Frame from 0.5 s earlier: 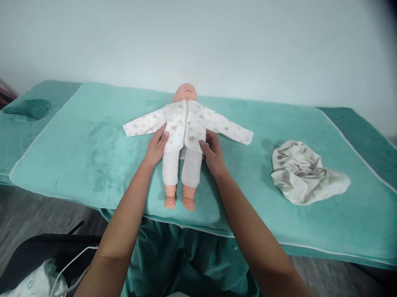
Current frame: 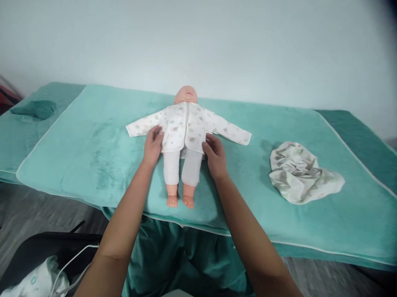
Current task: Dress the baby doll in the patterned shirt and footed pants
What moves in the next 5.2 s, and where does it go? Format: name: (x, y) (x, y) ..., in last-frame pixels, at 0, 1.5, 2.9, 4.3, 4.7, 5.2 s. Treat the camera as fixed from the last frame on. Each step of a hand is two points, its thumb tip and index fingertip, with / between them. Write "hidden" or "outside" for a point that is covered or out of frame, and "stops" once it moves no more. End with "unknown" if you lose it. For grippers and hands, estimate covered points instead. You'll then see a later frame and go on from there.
patterned baby pants: (302, 174) (269, 167) (241, 178) hidden hidden (169, 253)
left hand: (161, 132)/(159, 127) (160, 165)/(160, 156) (183, 191)/(181, 171) (180, 219)/(154, 207) unknown
right hand: (203, 143)/(205, 136) (273, 169)/(273, 166) (207, 179)/(202, 173) unknown

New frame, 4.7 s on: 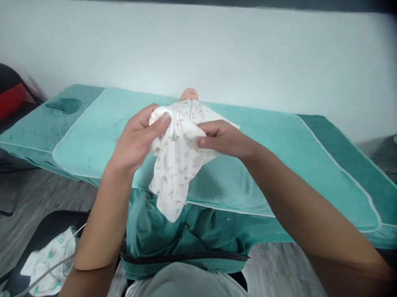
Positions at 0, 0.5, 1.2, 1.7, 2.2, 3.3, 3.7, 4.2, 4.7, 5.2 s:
patterned baby pants: (176, 158) (189, 161) (190, 181) (188, 179) (193, 176) (189, 149) (184, 146) (185, 146) (182, 148) (182, 149)
left hand: (170, 112)/(166, 126) (193, 147)/(186, 151) (189, 177)/(191, 172) (186, 159)/(189, 162) (199, 160)/(198, 160) (193, 128)/(195, 124) (187, 127)/(185, 125) (188, 125)/(186, 129) stops
right hand: (192, 148)/(198, 147) (202, 106)/(191, 121) (198, 142)/(188, 150) (196, 164)/(200, 168) (206, 161)/(206, 161) (208, 135)/(210, 132) (181, 132)/(185, 133) (187, 127)/(192, 130) (182, 140)/(185, 141) (183, 142)/(185, 142)

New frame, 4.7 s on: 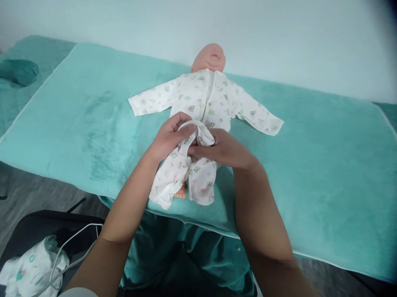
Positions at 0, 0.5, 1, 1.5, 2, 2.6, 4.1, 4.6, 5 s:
patterned baby pants: (185, 165) (185, 167) (194, 164) (190, 166) (195, 165) (191, 174) (197, 205) (198, 204) (199, 201)
left hand: (197, 122)/(191, 127) (196, 122)/(191, 128) (205, 145)/(196, 138) (192, 124)/(189, 131) (205, 152)/(200, 134) (196, 145)/(188, 146) (179, 200)/(177, 190) (177, 195)/(178, 195) (175, 191)/(175, 192)
right hand: (187, 152)/(191, 151) (187, 154)/(191, 152) (206, 129)/(209, 133) (193, 155)/(189, 144) (202, 137)/(205, 136) (189, 157)/(192, 152) (189, 169)/(191, 172) (191, 168)/(192, 172) (193, 168)/(194, 172)

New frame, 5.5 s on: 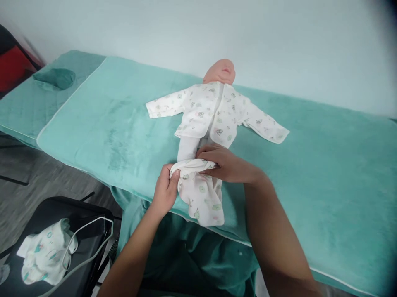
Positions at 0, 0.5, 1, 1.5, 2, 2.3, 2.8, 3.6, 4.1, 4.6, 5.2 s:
patterned baby pants: (200, 190) (192, 183) (193, 173) (196, 165) (198, 166) (196, 165) (196, 166) (200, 168) stops
patterned long-sleeve baby shirt: (213, 111) (213, 111) (213, 111) (213, 111) (213, 111) (213, 111) (213, 111) (217, 108) (222, 108) (221, 109) (215, 117)
left hand: (178, 170)/(179, 172) (179, 157)/(176, 159) (182, 129)/(177, 143) (193, 114)/(185, 128) (183, 165)/(177, 172) (182, 158)/(177, 165) (176, 134)/(175, 138) (195, 140)/(197, 130) (162, 113)/(160, 116) (182, 130)/(184, 129) (189, 138)/(187, 139)
right hand: (198, 172)/(198, 169) (193, 172)/(198, 167) (197, 160)/(202, 162) (201, 149)/(207, 153) (203, 147)/(199, 145) (203, 147)/(199, 146) (197, 152)/(204, 151) (217, 137)/(216, 138) (218, 134)/(222, 140) (229, 131)/(231, 135) (268, 145)/(272, 147)

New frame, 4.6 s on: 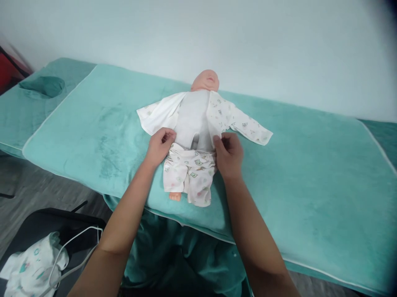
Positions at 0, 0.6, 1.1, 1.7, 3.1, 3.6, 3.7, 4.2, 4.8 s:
patterned baby pants: (190, 172) (190, 172) (190, 174) (190, 174) (194, 160) (196, 159) (197, 159) (198, 157) (197, 155)
left hand: (173, 136)/(174, 135) (179, 144)/(178, 144) (181, 150)/(180, 150) (180, 154)/(176, 153) (180, 120)/(178, 123) (176, 140)/(180, 130) (177, 140)/(180, 130) (181, 132)/(178, 128) (180, 122)/(176, 121)
right hand: (217, 136)/(218, 140) (253, 148)/(256, 149) (212, 163)/(216, 159) (212, 161)/(219, 164) (220, 123)/(224, 129) (216, 143)/(218, 136) (217, 142)/(218, 136) (217, 131)/(228, 134) (218, 128)/(224, 124)

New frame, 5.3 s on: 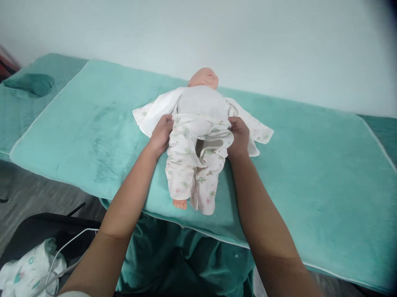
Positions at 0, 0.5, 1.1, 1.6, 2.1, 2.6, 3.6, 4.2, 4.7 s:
left hand: (179, 119)/(174, 121) (188, 123)/(188, 121) (185, 128)/(186, 127) (186, 123)/(187, 126) (177, 112)/(178, 125) (183, 123)/(178, 125) (190, 99)/(182, 103) (183, 98)/(183, 98) (176, 121)/(177, 117)
right hand: (218, 125)/(224, 124) (218, 127)/(226, 125) (210, 139)/(213, 135) (211, 133)/(217, 136) (220, 127)/(222, 124) (218, 131)/(226, 129) (213, 99)/(216, 105) (216, 103)/(219, 101) (218, 122)/(216, 122)

